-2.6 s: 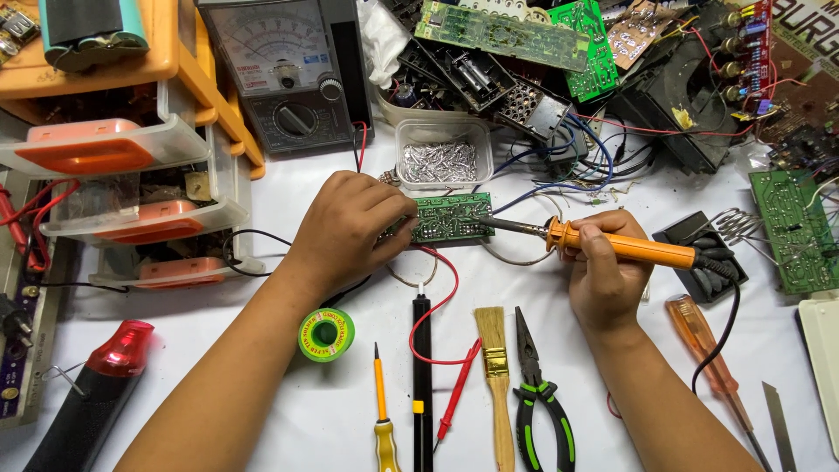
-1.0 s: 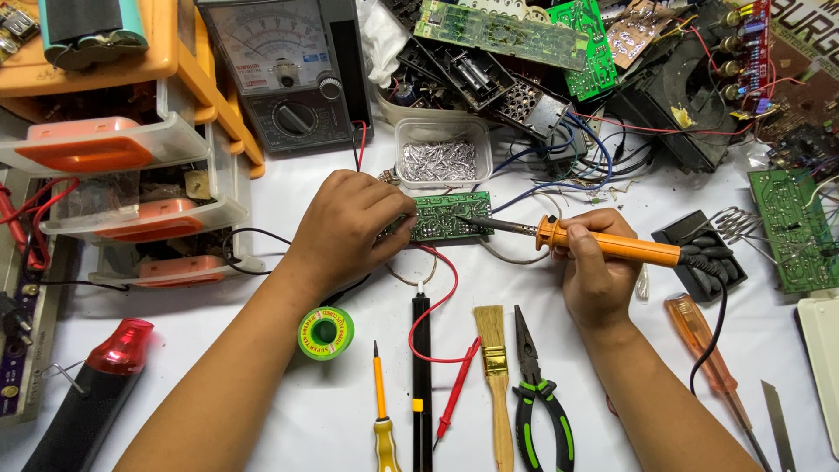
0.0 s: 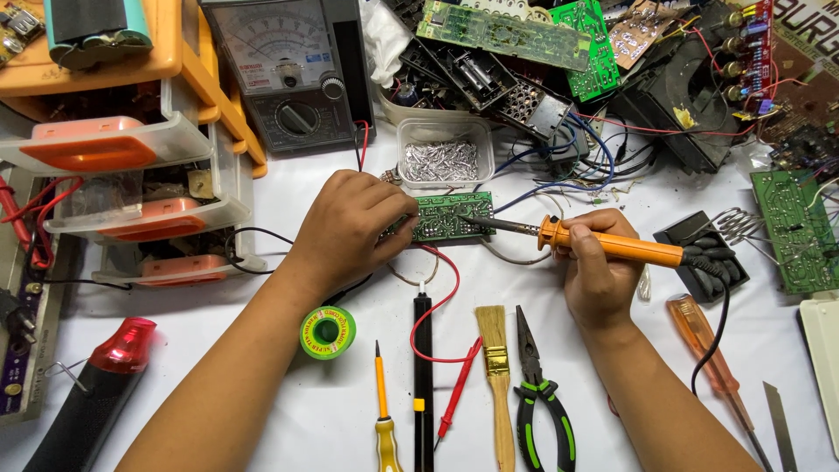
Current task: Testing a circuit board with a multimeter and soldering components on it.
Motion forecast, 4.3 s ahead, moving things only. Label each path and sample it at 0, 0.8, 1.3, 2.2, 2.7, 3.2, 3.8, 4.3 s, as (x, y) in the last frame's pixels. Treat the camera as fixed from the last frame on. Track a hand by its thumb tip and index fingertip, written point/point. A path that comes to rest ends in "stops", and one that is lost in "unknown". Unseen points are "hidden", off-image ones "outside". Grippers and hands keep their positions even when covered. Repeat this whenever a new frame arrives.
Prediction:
orange-handled soldering iron: (591, 243) (592, 244) (592, 244) (592, 244) (605, 237) (610, 237) (638, 230) (620, 254)
right hand: (579, 226)/(568, 227) (579, 230)/(568, 231) (577, 229)/(566, 230) (578, 229)/(567, 230) (593, 221)/(581, 225) (599, 221)/(590, 225) (629, 215)/(616, 219) (611, 240)/(599, 242)

